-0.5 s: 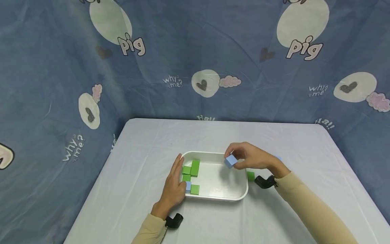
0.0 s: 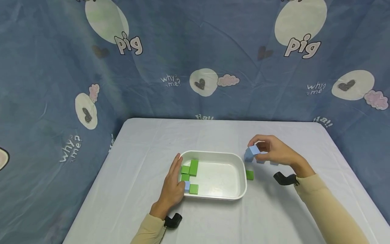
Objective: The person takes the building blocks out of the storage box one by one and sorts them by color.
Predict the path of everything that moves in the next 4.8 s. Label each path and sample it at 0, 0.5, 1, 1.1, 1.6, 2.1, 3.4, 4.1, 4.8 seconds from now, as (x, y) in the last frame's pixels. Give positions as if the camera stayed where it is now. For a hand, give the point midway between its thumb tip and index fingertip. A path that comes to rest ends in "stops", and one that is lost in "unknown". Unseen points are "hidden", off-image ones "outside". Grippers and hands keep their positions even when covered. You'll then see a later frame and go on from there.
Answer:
light blue cube block: (254, 150) (275, 146) (286, 147) (288, 148) (289, 156) (287, 159) stops
right hand: (246, 152) (267, 146) (277, 147) (279, 148) (280, 156) (279, 158) (257, 134) (228, 137) (197, 151)

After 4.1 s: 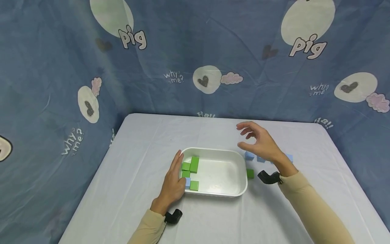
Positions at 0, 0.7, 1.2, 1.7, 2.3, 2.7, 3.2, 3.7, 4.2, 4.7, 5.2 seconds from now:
light blue cube block: (188, 183) (188, 183) (188, 183) (188, 183) (188, 183) (189, 181) (199, 166) (231, 145) (257, 140) (280, 141) (296, 147)
right hand: (231, 135) (200, 149) (187, 167) (181, 180) (181, 183) (183, 180) (193, 164) (224, 145) (249, 140) (272, 141) (287, 146)

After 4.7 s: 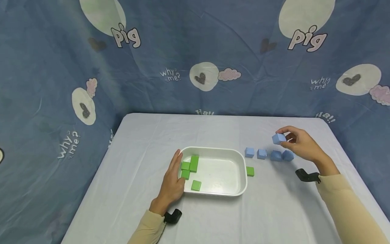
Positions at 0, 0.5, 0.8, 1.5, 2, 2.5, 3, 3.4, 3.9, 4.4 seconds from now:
light blue cube block: (279, 139) (295, 144) (301, 150) (302, 158) stops
right hand: (271, 139) (287, 143) (292, 148) (294, 157) (293, 157) (296, 146) (275, 138) (252, 136) (220, 140) (196, 155)

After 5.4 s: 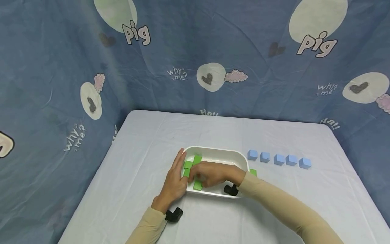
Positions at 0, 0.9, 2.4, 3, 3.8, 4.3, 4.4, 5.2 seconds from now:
small green square block: (198, 185) (200, 181) (265, 158) (275, 167) (271, 177) stops
right hand: (191, 182) (194, 182) (255, 158) (264, 167) (261, 177) (260, 173) (261, 169) (250, 147)

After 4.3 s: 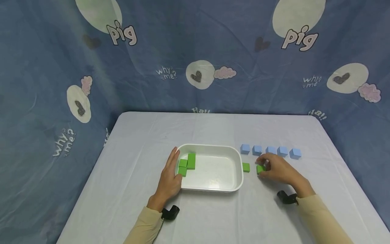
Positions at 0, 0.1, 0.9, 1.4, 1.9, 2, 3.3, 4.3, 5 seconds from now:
long green rectangular block: (191, 161) (191, 161) (191, 161) (191, 161) (191, 161) (191, 161) (192, 163) (199, 159) (225, 151)
right hand: (252, 167) (252, 163) (240, 142) (223, 139) (206, 142) (204, 142) (189, 161) (193, 161) (219, 152)

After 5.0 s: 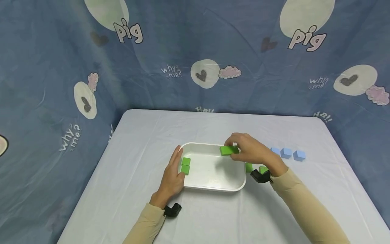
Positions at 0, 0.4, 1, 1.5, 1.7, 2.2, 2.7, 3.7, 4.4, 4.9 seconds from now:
long green rectangular block: (229, 150) (249, 148) (276, 154) (283, 165) (283, 168) (281, 172) stops
right hand: (223, 151) (241, 150) (268, 156) (275, 166) (274, 168) (272, 172) (272, 171) (243, 143) (216, 143) (199, 149)

